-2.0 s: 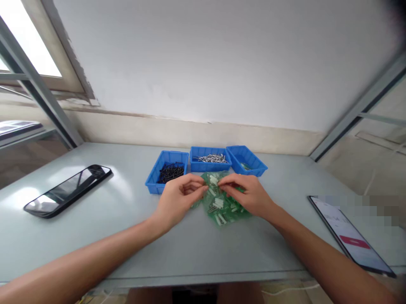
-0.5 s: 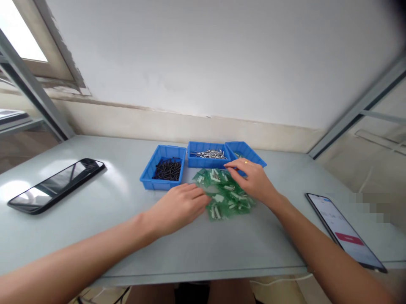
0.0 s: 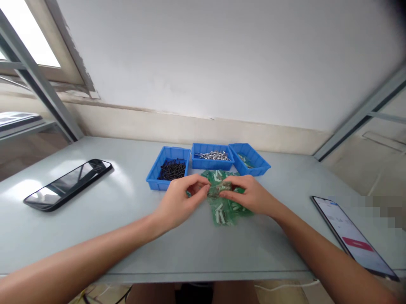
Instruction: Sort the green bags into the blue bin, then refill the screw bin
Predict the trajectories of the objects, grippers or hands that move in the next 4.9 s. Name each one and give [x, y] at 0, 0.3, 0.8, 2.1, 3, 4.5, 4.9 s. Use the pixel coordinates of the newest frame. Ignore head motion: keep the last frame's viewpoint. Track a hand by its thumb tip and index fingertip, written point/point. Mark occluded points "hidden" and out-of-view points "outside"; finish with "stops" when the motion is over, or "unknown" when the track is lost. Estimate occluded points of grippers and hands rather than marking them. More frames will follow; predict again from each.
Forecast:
small green bag of white parts: [215, 189] [214, 188] [217, 185] [215, 179] [214, 185] [216, 183] [216, 181]
left hand: [209, 187]/[210, 191] [208, 185]/[209, 189] [218, 199]/[219, 186] [210, 188]/[211, 177] [205, 179]/[206, 182] [210, 185]/[212, 176] [213, 190]/[214, 175]
right hand: [219, 195]/[221, 196] [224, 187]/[219, 182] [229, 175]/[232, 190] [224, 178]/[222, 178] [222, 191]/[218, 174] [227, 195]/[222, 176] [227, 190]/[222, 175]

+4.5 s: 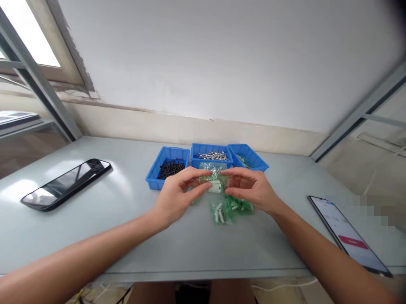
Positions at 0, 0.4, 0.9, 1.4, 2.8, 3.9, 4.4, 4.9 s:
left hand: [210, 186]/[212, 177] [212, 191]/[214, 176] [212, 190]/[212, 179] [211, 186]/[212, 178] [214, 192]/[215, 185] [208, 185]/[212, 184] [212, 188]/[212, 176] [211, 190]/[213, 171]
right hand: [226, 195]/[221, 177] [227, 191]/[222, 175] [226, 190]/[221, 177] [224, 192]/[220, 173] [222, 188]/[220, 181] [228, 181]/[226, 186] [225, 195]/[219, 175] [225, 190]/[219, 173]

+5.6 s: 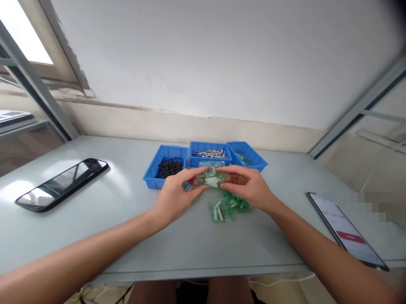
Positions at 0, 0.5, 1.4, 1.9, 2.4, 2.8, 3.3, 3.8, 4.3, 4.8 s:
small green bag of white parts: [213, 178] [214, 179] [213, 180] [245, 143] [243, 158] stops
small green bag of white parts: [218, 212] [218, 212] [218, 212] [218, 212] [218, 212] [218, 205] [216, 197] [212, 189] [211, 182] [213, 181]
left hand: [205, 187]/[208, 170] [207, 186]/[209, 173] [206, 180]/[207, 176] [210, 197]/[217, 191] [217, 228]/[221, 212] [215, 214]/[214, 216] [211, 190]/[211, 195] [203, 176]/[201, 181] [204, 177]/[204, 170] [209, 188]/[210, 175]
right hand: [222, 187]/[216, 173] [222, 185]/[215, 173] [221, 187]/[216, 174] [248, 155]/[247, 143] [247, 157]/[241, 153] [228, 175]/[221, 174] [230, 178]/[219, 176] [224, 188]/[221, 178] [219, 193]/[217, 186] [221, 187]/[218, 180]

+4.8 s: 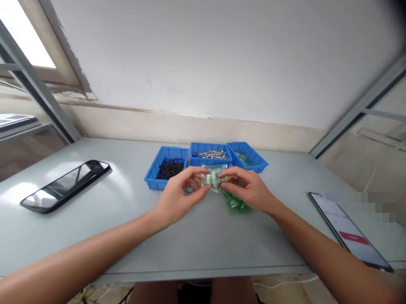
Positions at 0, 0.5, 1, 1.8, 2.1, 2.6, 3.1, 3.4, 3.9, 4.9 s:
small green bag of white parts: [213, 181] [216, 185] [216, 186] [217, 184] [216, 186] [216, 189] [216, 190] [216, 195] [214, 192] [212, 205]
left hand: [208, 188]/[209, 175] [208, 185]/[210, 178] [206, 185]/[207, 187] [210, 191]/[211, 184] [208, 188]/[210, 188] [207, 190]/[208, 191] [208, 191]/[209, 192] [209, 192]/[209, 194] [209, 191]/[208, 192] [206, 202]/[203, 205]
right hand: [221, 187]/[218, 180] [224, 181]/[218, 178] [224, 181]/[217, 179] [226, 181]/[218, 180] [225, 183]/[216, 182] [220, 192]/[213, 183] [218, 194]/[211, 187] [216, 194]/[208, 187] [215, 190]/[212, 189] [218, 201]/[216, 203]

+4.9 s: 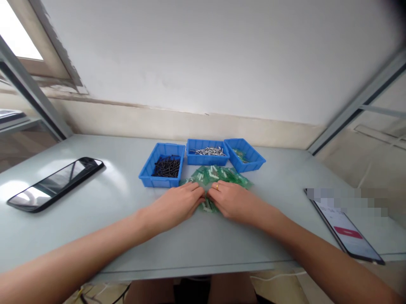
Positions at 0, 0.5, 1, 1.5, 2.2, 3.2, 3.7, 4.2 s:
small green bag of white parts: [209, 203] [209, 205] [206, 206] [207, 205] [205, 204] [208, 181] [208, 191] [208, 189]
left hand: [203, 200]/[200, 203] [202, 202]/[200, 206] [194, 202]/[196, 206] [201, 199]/[200, 202] [203, 196]/[206, 187] [207, 184]/[205, 177] [208, 187]/[205, 192] [208, 188]/[208, 187]
right hand: [215, 199]/[212, 200] [215, 202]/[215, 206] [209, 204]/[209, 205] [210, 200]/[214, 205] [208, 201]/[209, 198] [212, 187]/[213, 177] [208, 196]/[213, 191] [210, 188]/[213, 180]

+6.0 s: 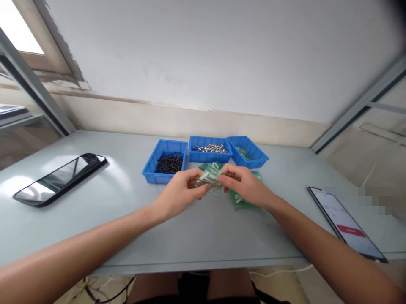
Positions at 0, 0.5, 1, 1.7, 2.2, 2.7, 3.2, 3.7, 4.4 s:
left hand: [213, 189]/[210, 191] [208, 177]/[204, 186] [208, 176]/[203, 185] [213, 187]/[208, 192] [214, 184]/[212, 189] [213, 185]/[211, 188] [212, 184]/[211, 170] [212, 184]/[211, 167] [210, 180]/[210, 170]
right hand: [216, 180]/[222, 187] [221, 174]/[220, 177] [219, 179]/[220, 185] [214, 188]/[219, 194] [216, 185]/[219, 190] [218, 183]/[219, 187] [223, 185]/[213, 180] [222, 179]/[214, 178] [224, 178]/[225, 187]

